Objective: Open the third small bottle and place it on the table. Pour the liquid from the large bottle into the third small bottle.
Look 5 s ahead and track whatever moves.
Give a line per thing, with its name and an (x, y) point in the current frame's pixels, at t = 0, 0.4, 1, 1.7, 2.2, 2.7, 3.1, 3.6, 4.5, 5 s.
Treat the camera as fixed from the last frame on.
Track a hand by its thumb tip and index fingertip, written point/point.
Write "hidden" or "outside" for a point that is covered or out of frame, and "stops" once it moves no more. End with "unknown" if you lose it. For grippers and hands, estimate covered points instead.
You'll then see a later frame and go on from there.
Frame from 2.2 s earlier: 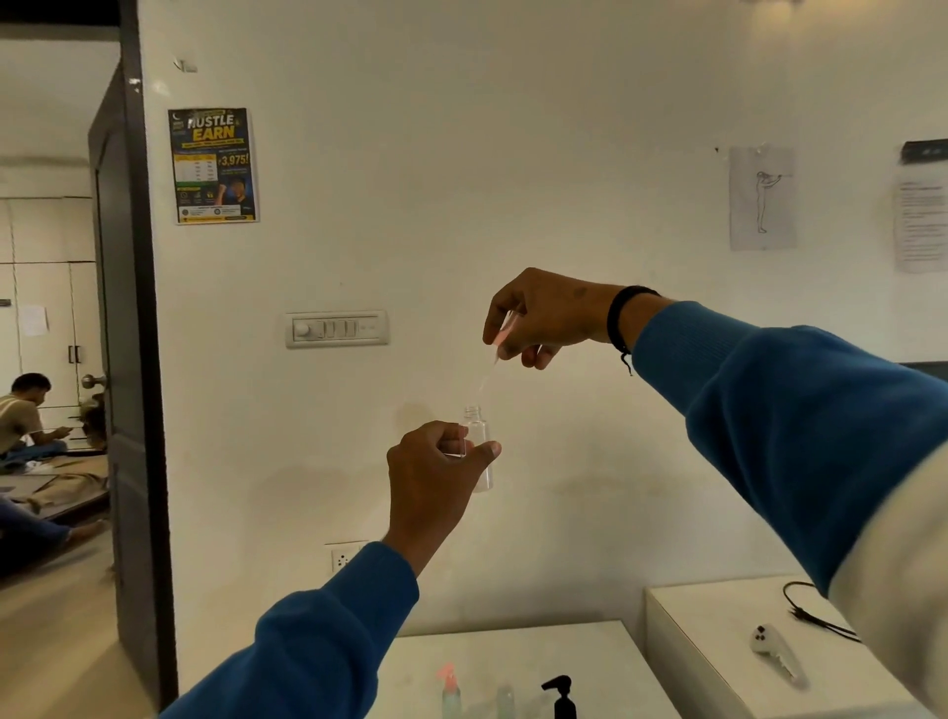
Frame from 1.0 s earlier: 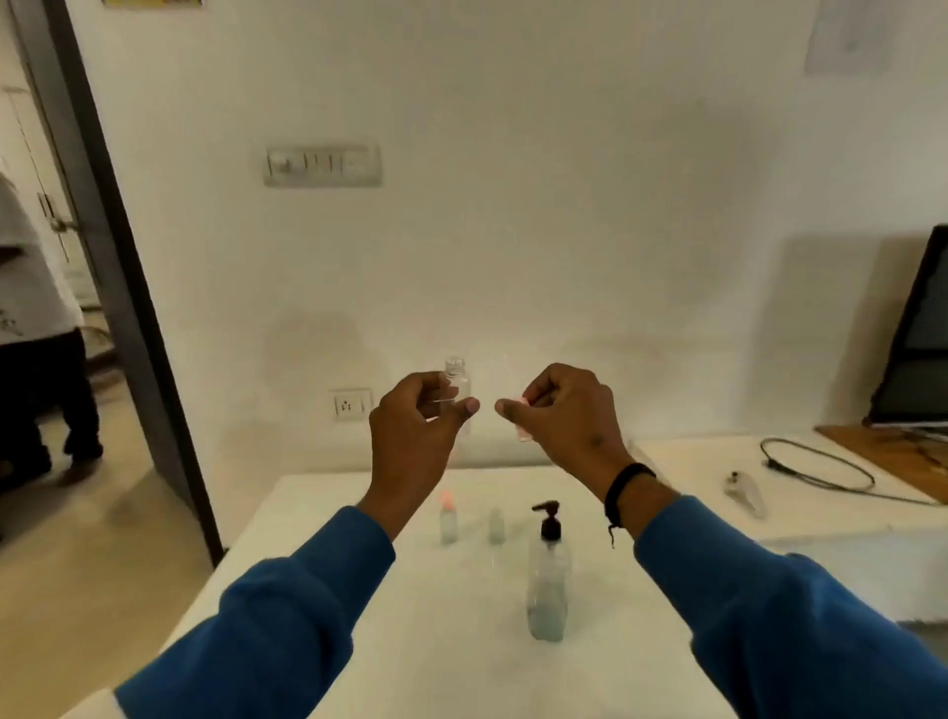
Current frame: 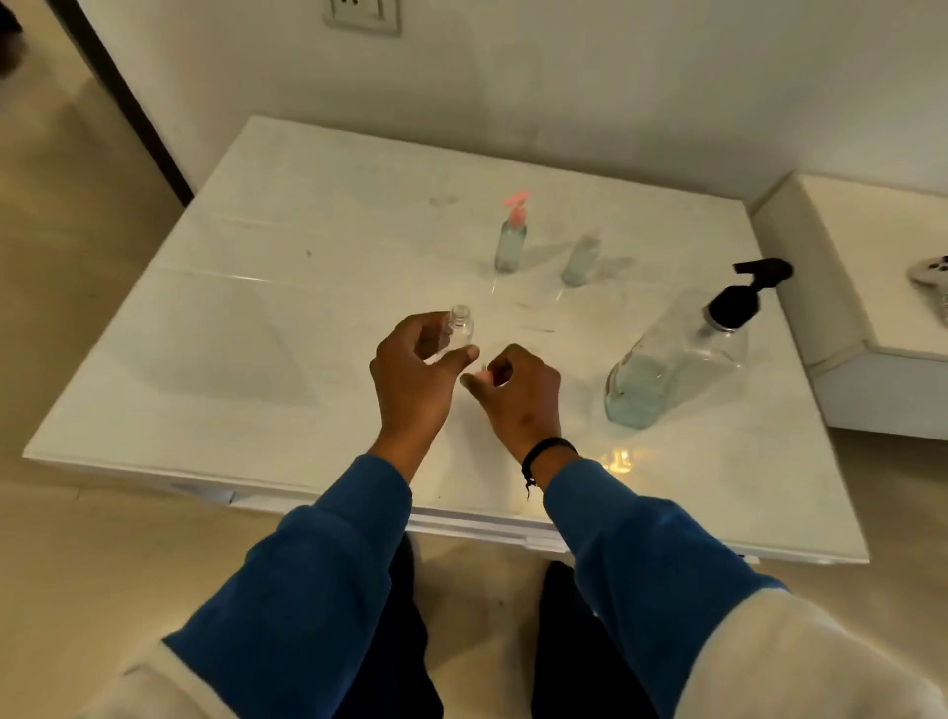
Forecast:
small clear bottle: (456, 336) (431, 330) (435, 316) (624, 299) (653, 299) (678, 298) (691, 290) (681, 293) (685, 285) (683, 284)
left hand: (474, 348)/(451, 320) (448, 341)/(426, 319) (453, 329)/(429, 302) (651, 314)/(623, 258) (679, 308)/(648, 254) (704, 314)/(673, 264) (685, 314)/(661, 265) (634, 311)/(649, 287) (629, 297)/(635, 284) (627, 300)/(633, 289)
right hand: (465, 373)/(489, 379) (463, 357)/(486, 361) (502, 345)/(520, 351) (856, 267)/(862, 277) (774, 285)/(788, 271) (756, 286)/(771, 268) (764, 280)/(774, 262) (764, 275)/(771, 262) (789, 263)/(757, 290) (790, 255)/(756, 293)

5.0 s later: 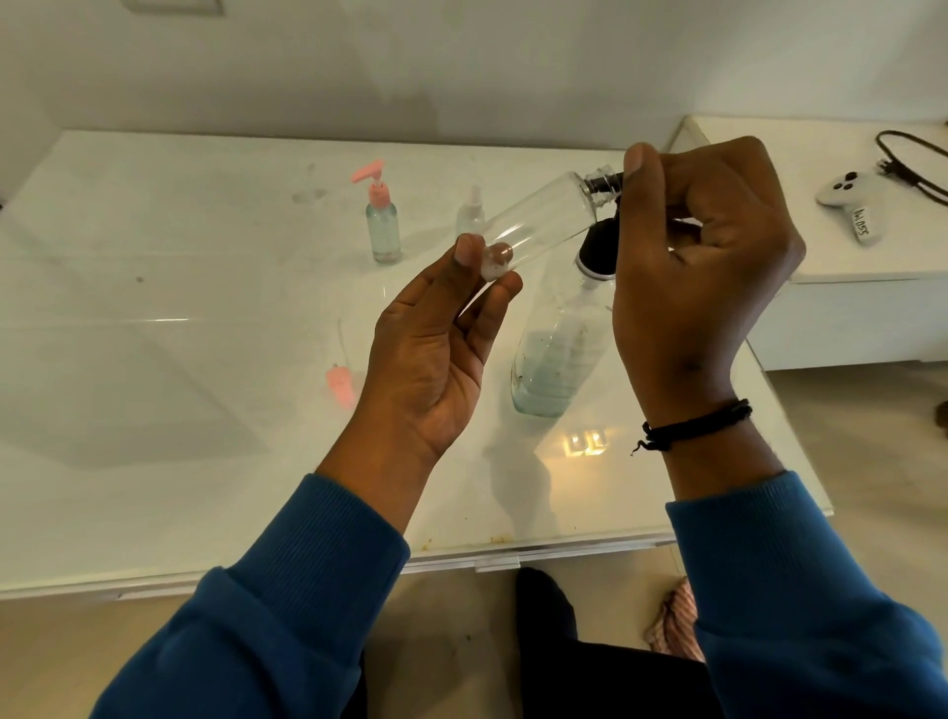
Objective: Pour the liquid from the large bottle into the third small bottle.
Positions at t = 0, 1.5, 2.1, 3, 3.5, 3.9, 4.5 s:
right hand: (660, 156)/(634, 218) (671, 164)/(642, 219) (673, 172)/(640, 227) (673, 168)/(641, 221) (684, 157)/(657, 220) stops

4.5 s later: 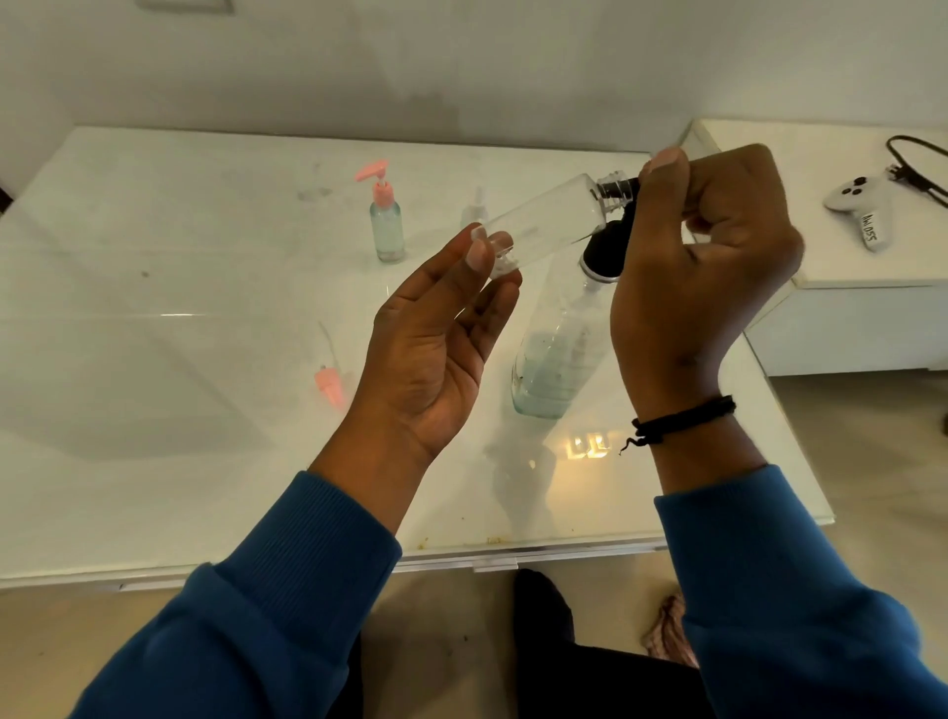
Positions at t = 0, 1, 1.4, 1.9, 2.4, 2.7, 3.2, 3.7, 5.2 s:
right hand: (688, 162)/(654, 226) (681, 166)/(648, 232) (682, 155)/(653, 222) (682, 151)/(653, 218) (663, 166)/(638, 230) (663, 166)/(638, 237) (679, 151)/(646, 222) (671, 169)/(636, 235) (678, 154)/(641, 218)

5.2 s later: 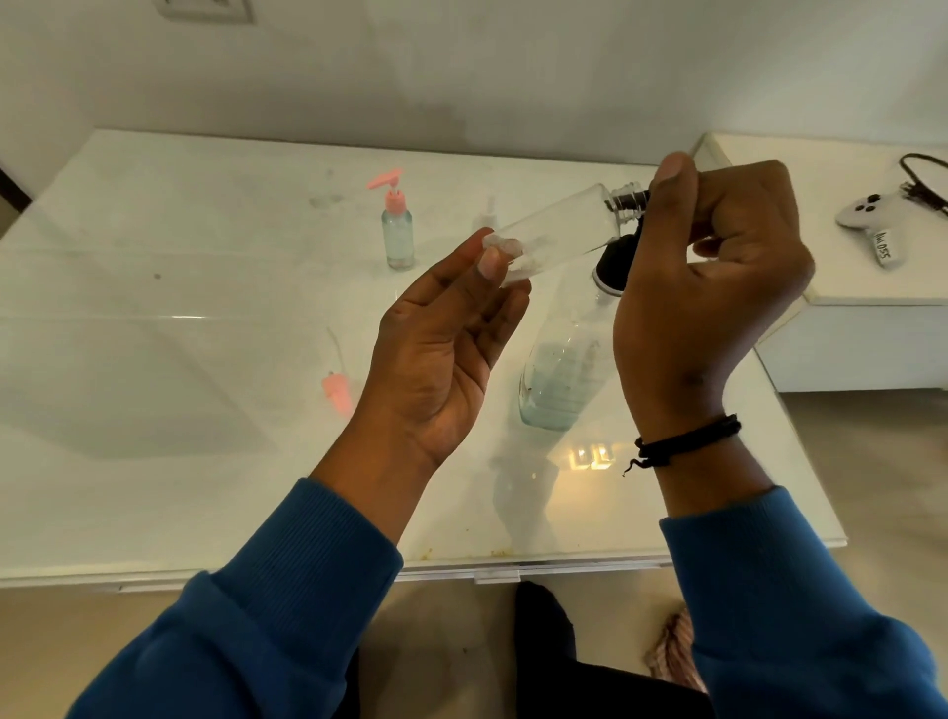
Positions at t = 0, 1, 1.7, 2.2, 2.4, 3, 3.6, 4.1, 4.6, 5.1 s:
right hand: (696, 171)/(656, 234) (693, 169)/(656, 235) (694, 176)/(654, 235) (688, 190)/(650, 241) (697, 174)/(662, 227) (689, 176)/(652, 229) (684, 177)/(650, 225) (697, 164)/(658, 222) (689, 180)/(650, 231) (697, 155)/(672, 212)

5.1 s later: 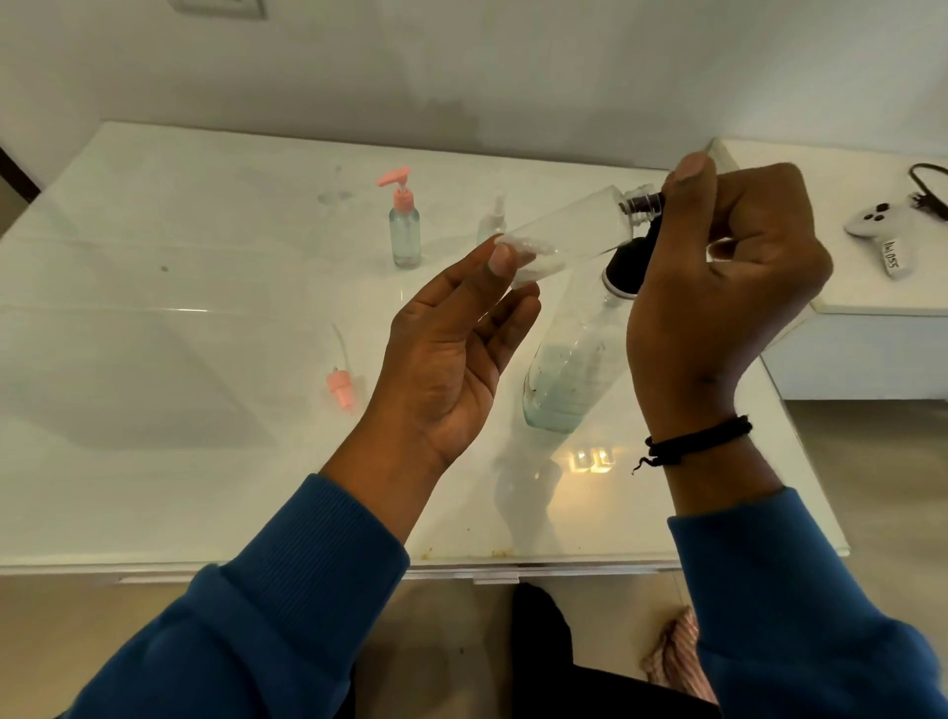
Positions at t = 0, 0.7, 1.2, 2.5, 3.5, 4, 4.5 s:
right hand: (710, 160)/(683, 216) (708, 173)/(671, 231) (699, 185)/(659, 237) (693, 187)/(660, 233) (696, 182)/(662, 242) (712, 168)/(676, 237) (698, 183)/(660, 247)

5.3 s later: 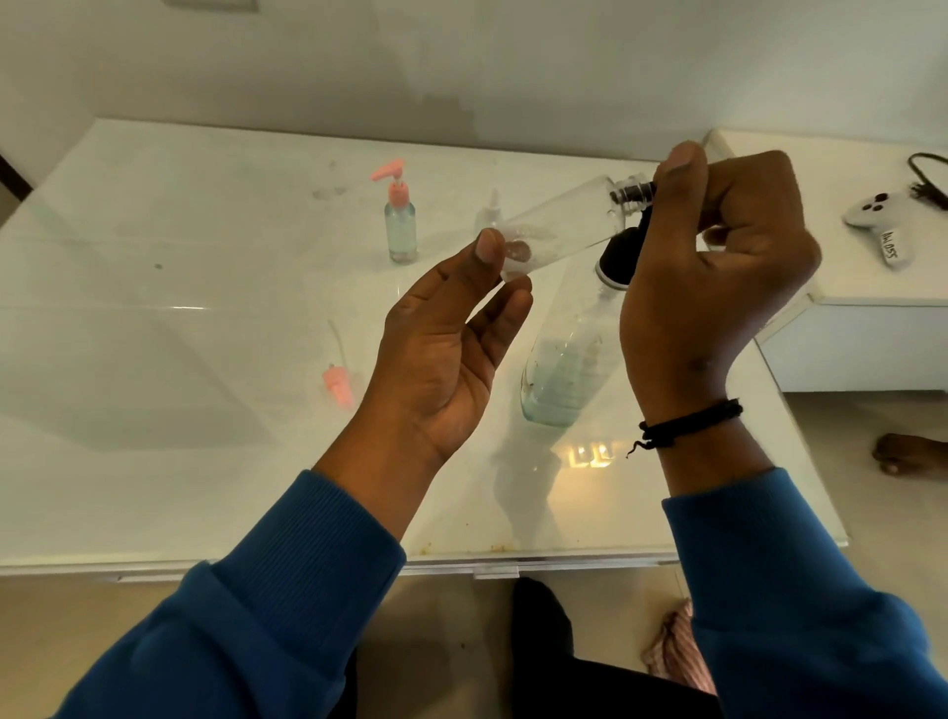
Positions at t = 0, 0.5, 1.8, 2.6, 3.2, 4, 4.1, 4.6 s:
right hand: (702, 156)/(668, 224) (692, 177)/(654, 235) (700, 175)/(658, 232) (699, 153)/(659, 214) (704, 160)/(662, 216) (703, 168)/(659, 224) (697, 172)/(656, 224) (697, 161)/(663, 221)

